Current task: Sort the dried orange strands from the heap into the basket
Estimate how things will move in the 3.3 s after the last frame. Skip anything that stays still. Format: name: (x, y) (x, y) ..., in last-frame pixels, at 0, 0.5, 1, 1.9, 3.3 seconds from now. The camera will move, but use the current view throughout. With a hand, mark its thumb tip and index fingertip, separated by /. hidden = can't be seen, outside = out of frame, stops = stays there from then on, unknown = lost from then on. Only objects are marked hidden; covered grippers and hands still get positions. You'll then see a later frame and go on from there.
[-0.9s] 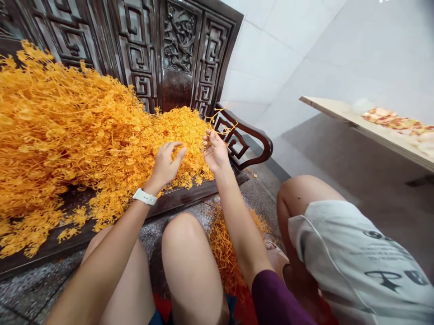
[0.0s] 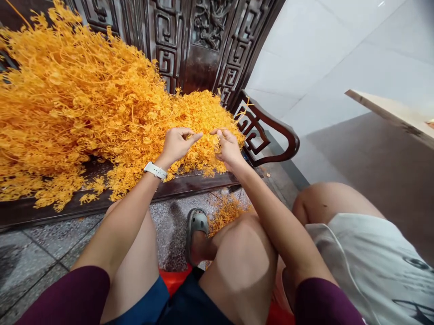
dried orange branching stem: (226, 134) (261, 139) (248, 141) (235, 140) (244, 140)
left hand: (204, 134)/(197, 141) (178, 116)/(174, 127) (205, 138)/(202, 141) (218, 145)/(215, 141) (199, 161)/(200, 156)
right hand: (217, 128)/(214, 135) (252, 136)/(248, 137) (240, 136)/(237, 139) (215, 142)/(222, 139) (229, 138)/(232, 143)

